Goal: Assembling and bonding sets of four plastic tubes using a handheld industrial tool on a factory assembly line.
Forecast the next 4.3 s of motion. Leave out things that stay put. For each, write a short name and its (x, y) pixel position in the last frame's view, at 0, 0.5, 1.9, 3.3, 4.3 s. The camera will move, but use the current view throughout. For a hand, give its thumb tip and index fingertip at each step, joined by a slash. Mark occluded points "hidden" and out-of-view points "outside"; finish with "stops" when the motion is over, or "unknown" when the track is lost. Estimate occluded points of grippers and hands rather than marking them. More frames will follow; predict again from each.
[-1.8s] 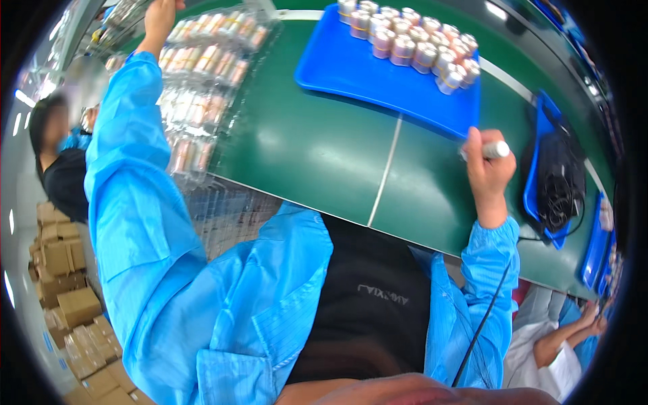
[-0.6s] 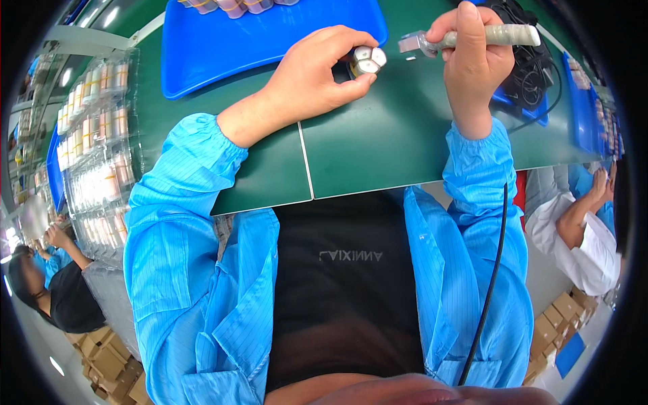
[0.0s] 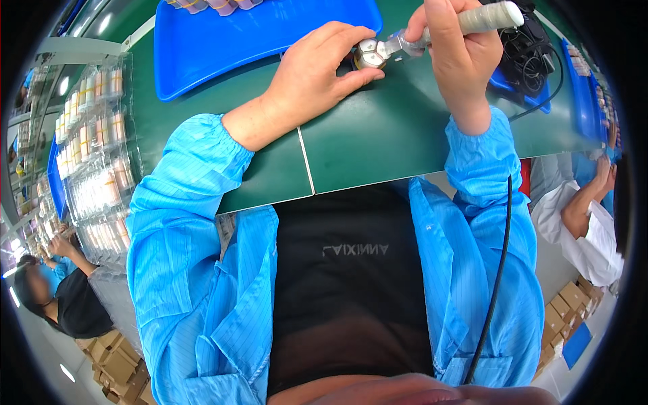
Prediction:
handheld tool with white wrapped handle and metal head: (458, 25) (444, 24) (449, 27) (451, 26) (440, 37)
right hand: outside/(439, 19) (414, 1)/(423, 26) (462, 10)/(454, 31) (485, 15)/(467, 30) (429, 14)/(423, 29)

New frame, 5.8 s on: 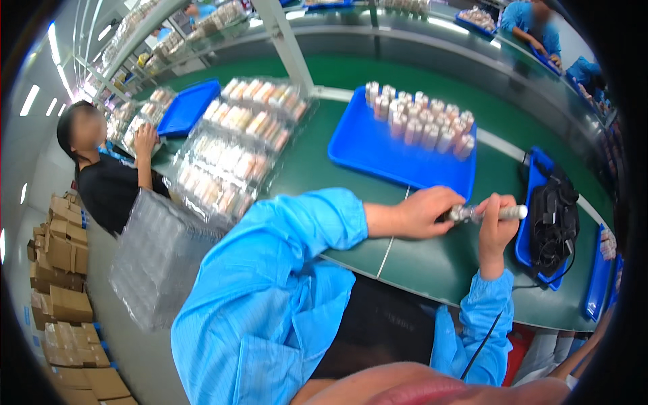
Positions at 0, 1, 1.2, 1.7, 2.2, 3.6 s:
handheld tool with white wrapped handle and metal head: (490, 213) (504, 205) (508, 214) (501, 215) (514, 210) (492, 213)
left hand: (448, 225)/(462, 202) (450, 222)/(458, 196) (454, 230)/(461, 204) (455, 231)/(462, 204) (452, 224)/(464, 200) (234, 74)/(229, 75)
right hand: (492, 200)/(487, 209) (498, 188)/(492, 199) (506, 194)/(501, 206) (495, 197)/(493, 210) (526, 198)/(516, 209) (472, 193)/(476, 204)

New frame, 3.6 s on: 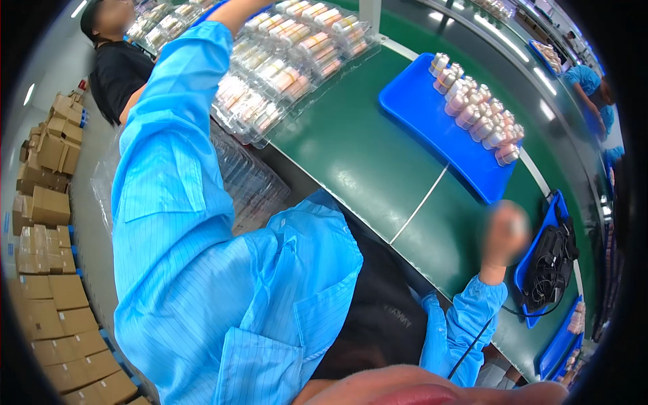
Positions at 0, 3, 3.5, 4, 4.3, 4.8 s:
handheld tool with white wrapped handle and metal head: (512, 227) (495, 223) (500, 226) (502, 226) (502, 229) (498, 223)

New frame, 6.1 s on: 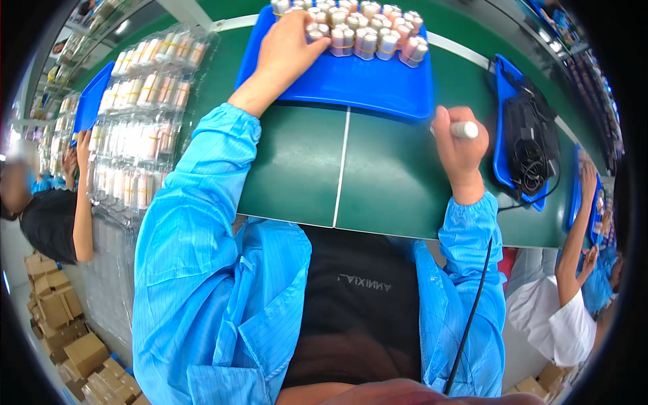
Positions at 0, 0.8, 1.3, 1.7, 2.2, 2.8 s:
handheld tool with white wrapped handle and metal head: (458, 130) (484, 137) (472, 132) (468, 130) (484, 132) (489, 132)
banded bundle of pink white-capped tubes: (317, 36) (409, 132) (409, 134) (409, 133) (407, 131) (408, 139)
left hand: (327, 39)/(309, 19) (411, 154)/(418, 117) (413, 154)/(418, 120) (413, 153)/(417, 119) (407, 143)/(419, 116) (177, 44)/(156, 43)
right hand: (435, 108)/(445, 123) (486, 116)/(473, 122) (468, 111)/(457, 121) (462, 110)/(452, 122) (480, 108)/(467, 119) (498, 111)/(479, 120)

